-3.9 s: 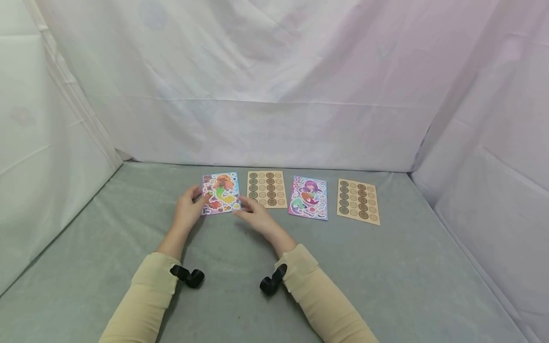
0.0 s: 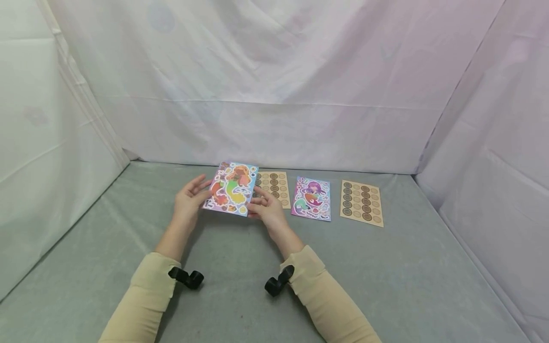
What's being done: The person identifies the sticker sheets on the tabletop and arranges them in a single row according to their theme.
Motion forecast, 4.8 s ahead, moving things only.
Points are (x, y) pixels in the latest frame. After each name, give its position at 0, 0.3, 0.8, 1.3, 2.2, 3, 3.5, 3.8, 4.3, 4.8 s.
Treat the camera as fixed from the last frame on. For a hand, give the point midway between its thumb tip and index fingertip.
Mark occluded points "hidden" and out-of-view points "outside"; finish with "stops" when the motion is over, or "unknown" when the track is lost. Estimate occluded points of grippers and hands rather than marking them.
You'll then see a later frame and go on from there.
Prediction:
orange-haired mermaid sticker sheet: (232, 189) (229, 190) (223, 190) (218, 191) (209, 206) (203, 218) (201, 224) (199, 227) (197, 234) (196, 238)
left hand: (207, 183) (204, 182) (200, 181) (198, 182) (188, 196) (180, 208) (178, 215) (177, 219) (175, 224) (174, 230)
right hand: (249, 196) (248, 197) (244, 197) (239, 200) (231, 212) (225, 224) (222, 229) (221, 232) (218, 237) (217, 241)

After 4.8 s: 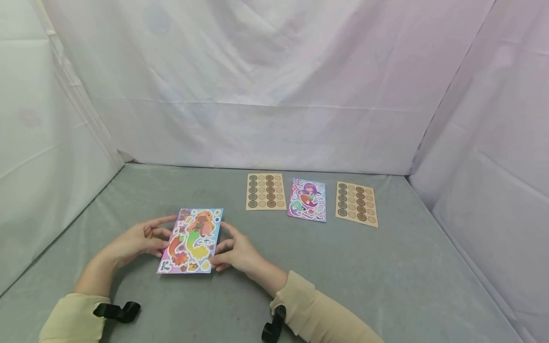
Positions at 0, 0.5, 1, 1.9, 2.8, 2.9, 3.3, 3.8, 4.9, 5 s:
orange-haired mermaid sticker sheet: (192, 240) (191, 245) (189, 247) stops
left hand: (169, 232) (169, 236) (167, 239) (168, 238) (171, 238) (171, 238) (171, 237) (170, 235) (179, 215) (182, 213)

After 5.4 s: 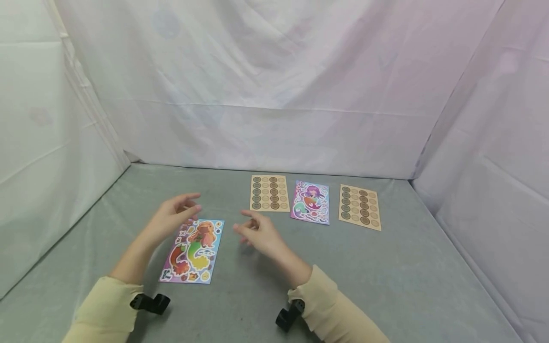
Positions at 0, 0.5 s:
left hand: (199, 202) (214, 191)
right hand: (236, 220) (250, 209)

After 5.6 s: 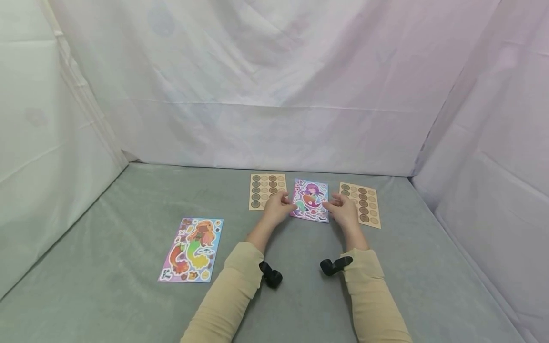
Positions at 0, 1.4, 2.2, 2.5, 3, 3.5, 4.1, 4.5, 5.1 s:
purple-haired mermaid sticker sheet: (311, 200) (310, 200) (310, 200) (310, 199) (311, 197) (310, 196) (311, 194) (311, 191) (310, 181)
left hand: (293, 200) (299, 209) (298, 208) (298, 206) (298, 204) (297, 202) (296, 199) (295, 196) (293, 188)
right hand: (330, 199) (328, 205) (327, 205) (327, 205) (327, 203) (328, 203) (328, 201) (328, 198) (329, 188)

